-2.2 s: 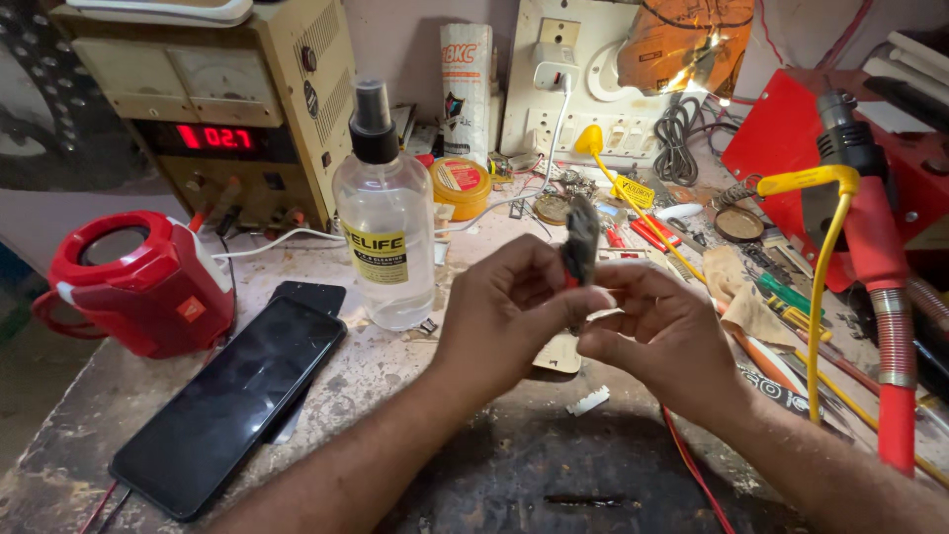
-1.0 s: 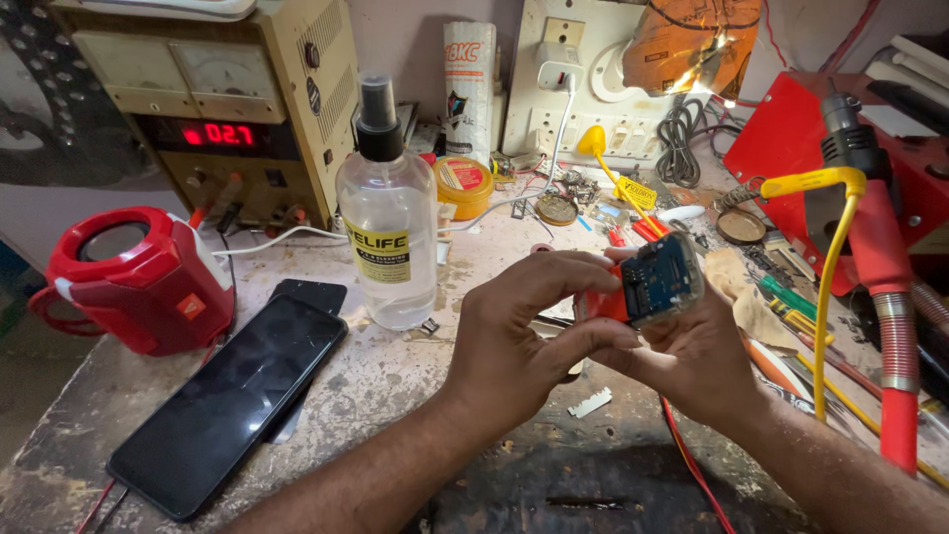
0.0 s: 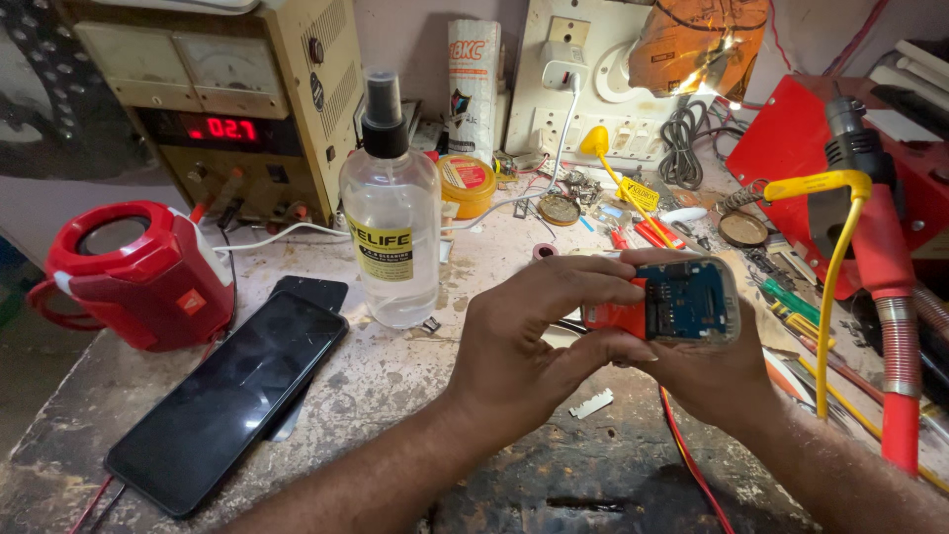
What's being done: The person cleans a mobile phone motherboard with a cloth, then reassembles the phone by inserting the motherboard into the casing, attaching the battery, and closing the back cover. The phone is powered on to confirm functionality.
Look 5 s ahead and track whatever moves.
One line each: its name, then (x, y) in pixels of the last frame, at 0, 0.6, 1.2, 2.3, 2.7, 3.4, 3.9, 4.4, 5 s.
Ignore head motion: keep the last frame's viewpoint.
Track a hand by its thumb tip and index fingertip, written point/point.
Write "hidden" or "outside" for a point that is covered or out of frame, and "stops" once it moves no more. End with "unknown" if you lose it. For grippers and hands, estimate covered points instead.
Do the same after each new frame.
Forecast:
beige Samsung keypad phone with orange battery: (663, 301) (671, 300) (665, 299) (647, 288) (614, 266) (595, 284) (595, 306) stops
left hand: (641, 354)/(631, 291) (646, 356)/(637, 295) (644, 346)/(633, 293) (621, 337)/(633, 270) (598, 317)/(595, 261) (573, 306)/(566, 262) (572, 335)/(568, 285) (577, 338)/(571, 293) (577, 340)/(573, 291)
right hand: (614, 344)/(637, 262) (608, 360)/(622, 277) (606, 352)/(619, 272) (604, 346)/(613, 268) (600, 355)/(603, 262) (646, 301)/(612, 270) (642, 318)/(626, 304) stops

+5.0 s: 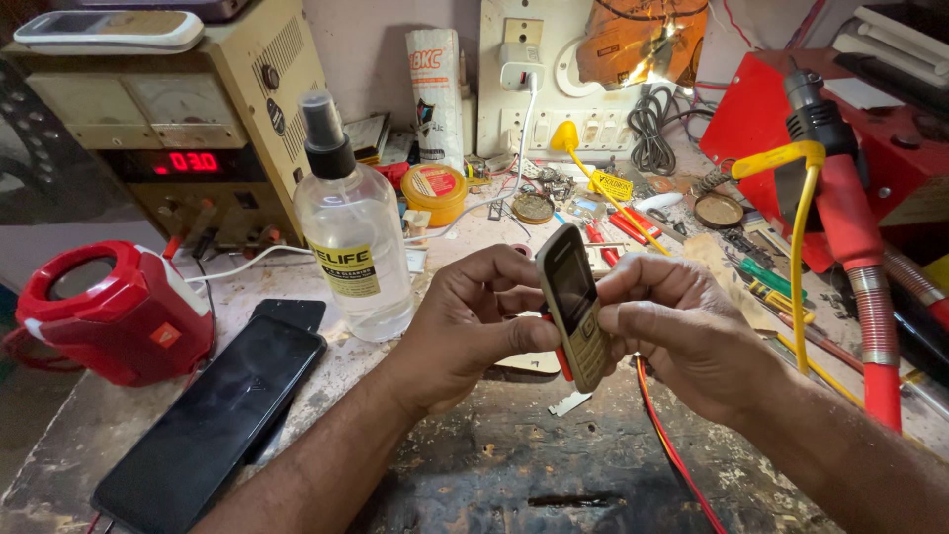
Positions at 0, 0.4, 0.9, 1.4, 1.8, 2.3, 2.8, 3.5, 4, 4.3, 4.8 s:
beige Samsung keypad phone with orange battery: (572, 309) (575, 305) (578, 302) (578, 303) (571, 298) (557, 279) (557, 265) (546, 277) (552, 287) (552, 292) (555, 295)
left hand: (550, 338)/(544, 290) (554, 335)/(545, 286) (555, 334)/(544, 284) (555, 333)/(546, 285) (541, 324)/(533, 279) (534, 305)/(526, 265) (547, 289)/(528, 227) (539, 286)/(523, 202) (545, 297)/(537, 215) (552, 291)/(539, 218) (553, 295)/(541, 223)
right hand: (616, 312)/(605, 296) (617, 310)/(607, 295) (618, 309)/(608, 294) (617, 309)/(607, 295) (625, 303)/(602, 288) (595, 332)/(581, 274) (561, 333)/(586, 255) (591, 297)/(577, 274) (593, 299)/(580, 291) (592, 304)/(582, 297) (591, 304)/(585, 299)

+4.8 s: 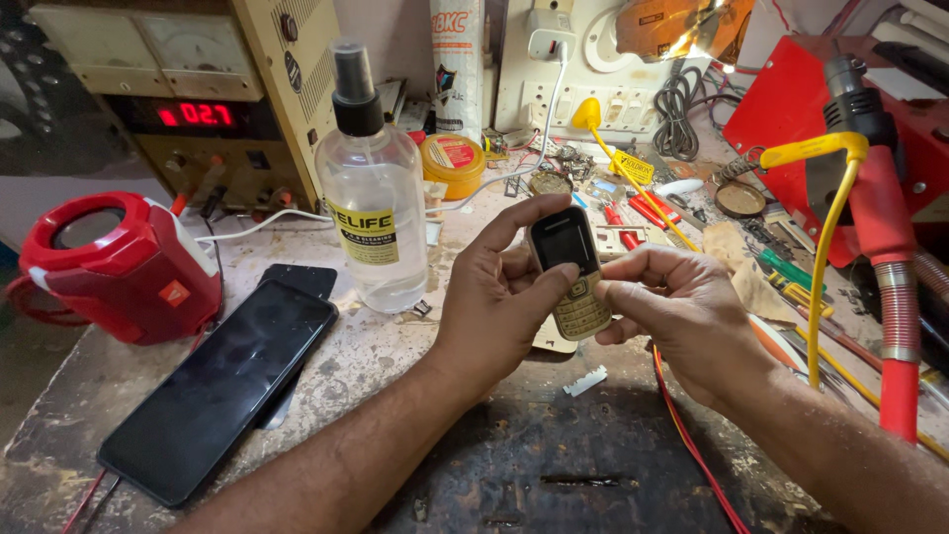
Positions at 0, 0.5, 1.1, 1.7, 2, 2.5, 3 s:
beige Samsung keypad phone with orange battery: (571, 274) (571, 277) (570, 278) (569, 278) (570, 278) (549, 257) (544, 258)
left hand: (571, 274)/(562, 199) (573, 278)/(566, 204) (571, 277)/(566, 205) (570, 276)/(566, 205) (572, 277)/(570, 206) (552, 256)/(540, 185) (545, 259)/(531, 189)
right hand: (606, 286)/(600, 281) (604, 288)/(598, 284) (599, 289)/(595, 285) (599, 290)/(595, 285) (601, 290)/(597, 285) (639, 297)/(650, 264) (714, 454)/(698, 446)

